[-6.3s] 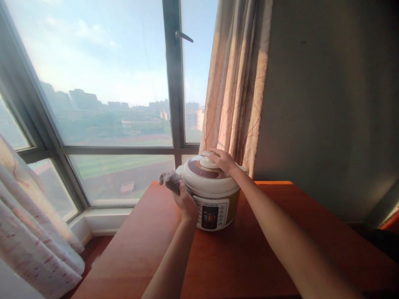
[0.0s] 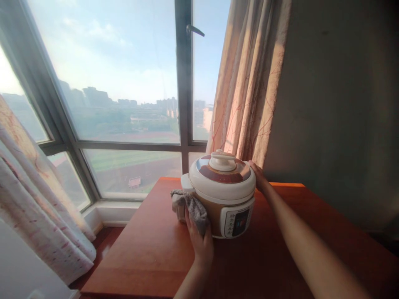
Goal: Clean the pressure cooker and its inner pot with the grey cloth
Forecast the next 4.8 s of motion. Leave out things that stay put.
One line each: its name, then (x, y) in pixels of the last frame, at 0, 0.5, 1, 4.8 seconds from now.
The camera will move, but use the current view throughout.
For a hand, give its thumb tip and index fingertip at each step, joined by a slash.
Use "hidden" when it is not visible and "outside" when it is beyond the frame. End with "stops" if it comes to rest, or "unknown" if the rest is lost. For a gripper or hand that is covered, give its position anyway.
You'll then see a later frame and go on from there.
grey cloth: (191, 209) (183, 191) (191, 208) (187, 203)
left hand: (204, 220)/(190, 205) (187, 185)/(191, 188) (200, 223)/(194, 203) (195, 208)/(192, 197)

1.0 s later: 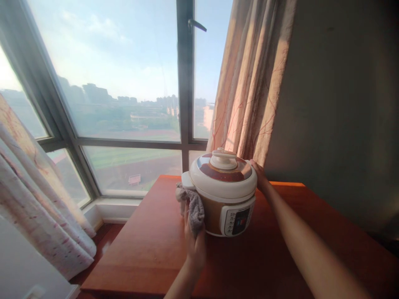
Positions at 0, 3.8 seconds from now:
left hand: (200, 221)/(194, 201) (196, 206)/(192, 195)

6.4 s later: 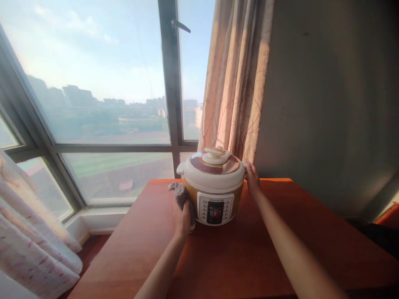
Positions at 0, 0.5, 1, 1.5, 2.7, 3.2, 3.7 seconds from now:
grey cloth: (182, 199) (187, 187) (207, 173) (228, 174) hidden hidden (245, 206)
left hand: (186, 199)/(184, 194) (198, 193)/(189, 178) (234, 188)/(233, 167) (256, 204)/(264, 192) (189, 160)/(186, 155) stops
right hand: (248, 164)/(244, 162) (244, 179)/(239, 176) (248, 180)/(241, 179) (237, 187)/(235, 172) unknown

